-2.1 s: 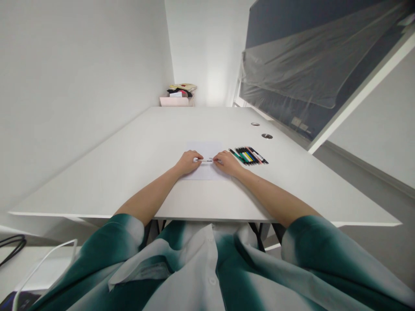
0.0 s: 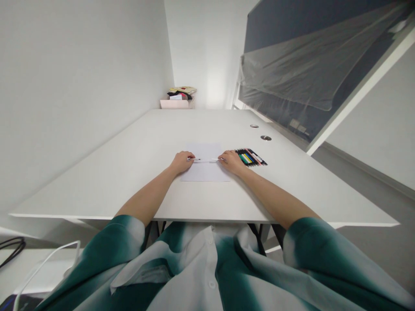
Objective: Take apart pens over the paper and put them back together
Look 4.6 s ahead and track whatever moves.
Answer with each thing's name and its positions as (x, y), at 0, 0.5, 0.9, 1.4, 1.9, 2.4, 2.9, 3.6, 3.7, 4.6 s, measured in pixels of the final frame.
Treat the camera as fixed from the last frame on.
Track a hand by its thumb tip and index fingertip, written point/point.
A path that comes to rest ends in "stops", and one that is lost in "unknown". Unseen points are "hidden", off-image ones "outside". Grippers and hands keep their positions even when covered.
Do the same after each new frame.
left hand: (192, 161)/(195, 159) (197, 163)/(199, 161) (197, 163)/(200, 162) (198, 163)/(201, 162) (200, 164)/(202, 163) stops
right hand: (220, 160)/(217, 160) (216, 163)/(213, 162) (216, 163)/(213, 162) (215, 163)/(211, 162) stops

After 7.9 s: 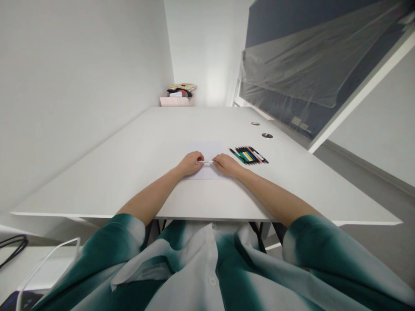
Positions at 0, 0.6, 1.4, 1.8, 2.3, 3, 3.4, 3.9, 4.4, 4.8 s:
white pen: (208, 162) (209, 162) (213, 155) (214, 154) (216, 153) (220, 157) (228, 155) stops
right hand: (213, 163)/(211, 163) (213, 164)/(211, 162) (223, 145)/(218, 151) (226, 141)/(215, 152) (230, 139)/(217, 152) (213, 155)/(211, 158) (217, 154)/(217, 156) (219, 155)/(222, 156) (222, 159)/(225, 161) (221, 159)/(224, 161)

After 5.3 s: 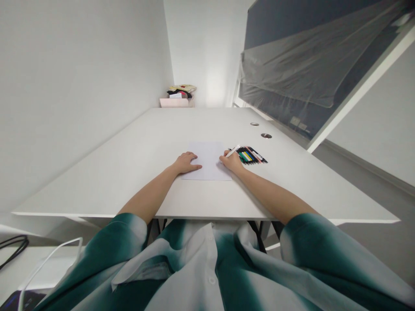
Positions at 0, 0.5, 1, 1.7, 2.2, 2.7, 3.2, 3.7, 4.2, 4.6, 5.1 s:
white pen: (230, 153) (228, 155) (215, 155) (213, 153) (213, 153) (213, 153) (208, 159) (208, 165) (230, 157) (235, 155) (236, 156)
left hand: (201, 167)/(197, 158) (207, 164)/(207, 156) (204, 159)/(206, 159) (201, 158)/(202, 159) (200, 158)/(202, 158) (201, 158)/(202, 158) (197, 158)/(198, 158) (200, 159)/(202, 156) (197, 157)/(198, 152) stops
right hand: (222, 158)/(224, 160) (213, 155)/(217, 158) (221, 144)/(215, 155) (224, 144)/(218, 150) (225, 146)/(218, 150) (227, 148)/(218, 149) (215, 159)/(211, 160) (209, 167)/(205, 164) (230, 158)/(230, 156) (236, 156)/(235, 154) (236, 154)/(236, 153)

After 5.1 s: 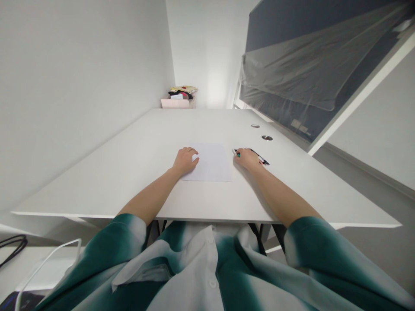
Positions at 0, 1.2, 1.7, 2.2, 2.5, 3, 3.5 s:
right hand: (236, 156)/(237, 155) (217, 164)/(219, 160) stops

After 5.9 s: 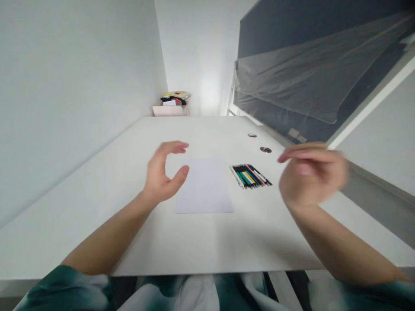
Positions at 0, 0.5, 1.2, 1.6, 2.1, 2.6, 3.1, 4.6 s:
bunch of colored pens: (250, 176) (250, 176) (244, 174) (245, 175) (248, 174) (252, 174) (251, 175) (185, 172)
left hand: (189, 171)/(183, 147) (177, 168)/(176, 165) (180, 174)/(179, 166) (182, 175)/(180, 166) (183, 176)/(183, 166) (180, 173)/(179, 163) (171, 116)/(176, 115) (190, 179)/(188, 177)
right hand: (286, 164)/(275, 160) (249, 166)/(247, 166) (233, 174)/(246, 165) (233, 176)/(246, 166) (243, 178)/(247, 169) (241, 177)/(244, 175) (241, 176)/(243, 173) (197, 166)/(197, 163)

